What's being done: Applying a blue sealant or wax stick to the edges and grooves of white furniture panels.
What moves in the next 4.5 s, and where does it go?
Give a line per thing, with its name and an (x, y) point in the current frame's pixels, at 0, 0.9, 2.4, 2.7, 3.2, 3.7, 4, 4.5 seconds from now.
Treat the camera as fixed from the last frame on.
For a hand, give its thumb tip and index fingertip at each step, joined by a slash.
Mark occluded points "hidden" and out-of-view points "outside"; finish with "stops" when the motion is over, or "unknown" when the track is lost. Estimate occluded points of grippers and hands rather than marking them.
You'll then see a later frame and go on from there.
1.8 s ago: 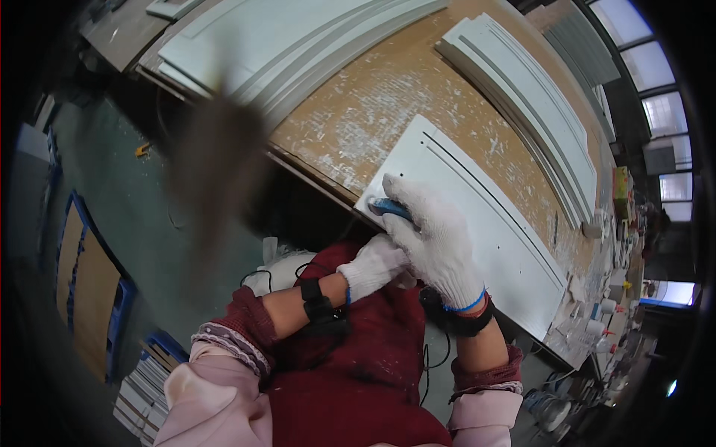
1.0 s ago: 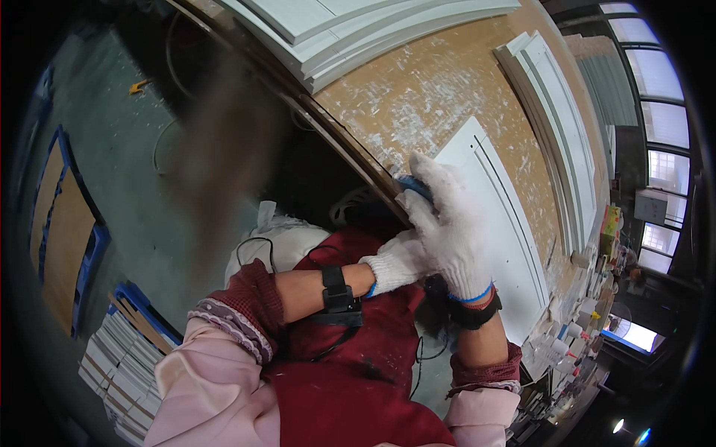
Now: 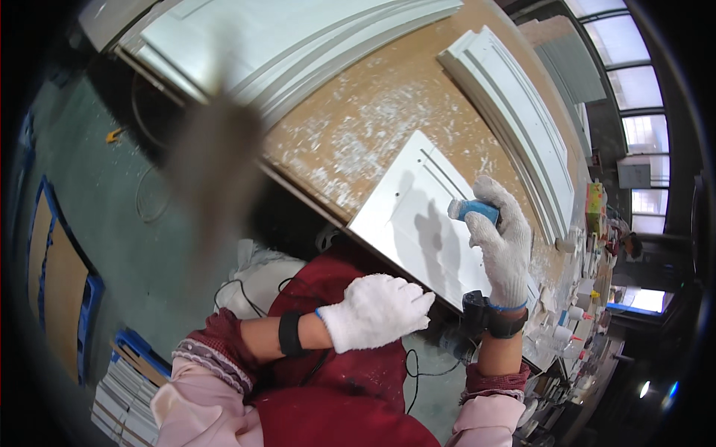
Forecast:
blue wax stick: (477, 211) (433, 124) (447, 128) (456, 130) (451, 151) (453, 147) (467, 148) (426, 243)
left hand: (414, 322)/(418, 302) (434, 281)/(444, 270) (432, 285)/(446, 272) (431, 285)/(448, 271) (430, 285)/(447, 271) (431, 286)/(446, 271) (429, 294)/(444, 276) (342, 189)/(348, 170)
right hand: (469, 215)/(475, 187) (427, 130)/(433, 113) (437, 130)/(443, 115) (444, 131)/(452, 120) (442, 149)/(449, 139) (443, 144)/(452, 134) (456, 147)/(464, 139) (413, 255)/(420, 221)

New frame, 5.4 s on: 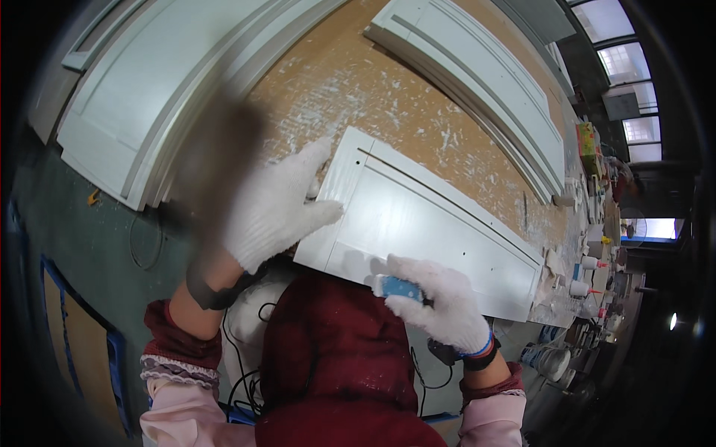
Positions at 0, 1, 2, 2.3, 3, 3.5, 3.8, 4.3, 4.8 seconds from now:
blue wax stick: (399, 288) (383, 129) (521, 323) (501, 349) (495, 348) (518, 299) (514, 294) (515, 300) (513, 301)
white grooved panel with drilled holes: (423, 229) (423, 229) (423, 229) (456, 261) (446, 267) (437, 267) stops
left hand: (332, 212)/(322, 162) (343, 227)/(303, 144) (399, 322)/(430, 278) (411, 318)/(451, 293) (403, 282)/(437, 274) (400, 282)/(431, 273) (399, 281)/(430, 273) (403, 283)/(430, 273) (411, 285)/(432, 274)
right hand: (390, 303)/(384, 264) (386, 131)/(378, 125) (518, 322)/(521, 307) (499, 347)/(503, 335) (493, 348)/(498, 335) (517, 297)/(521, 287) (514, 293)/(516, 282) (512, 298)/(514, 288) (510, 301)/(510, 291)

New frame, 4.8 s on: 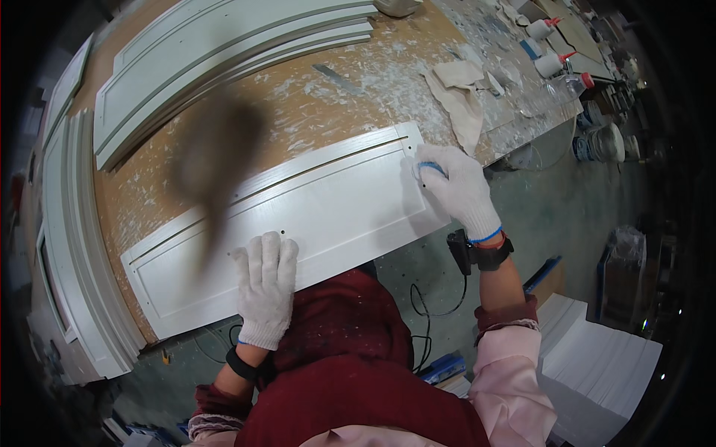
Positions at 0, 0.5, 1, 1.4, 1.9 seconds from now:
blue wax stick: (431, 168) (417, 139) (418, 139) (390, 114) (406, 108)
right hand: (421, 173)/(418, 159) (410, 139)/(408, 129) (405, 142)/(406, 129) (383, 117)/(382, 108) (395, 114)/(395, 106)

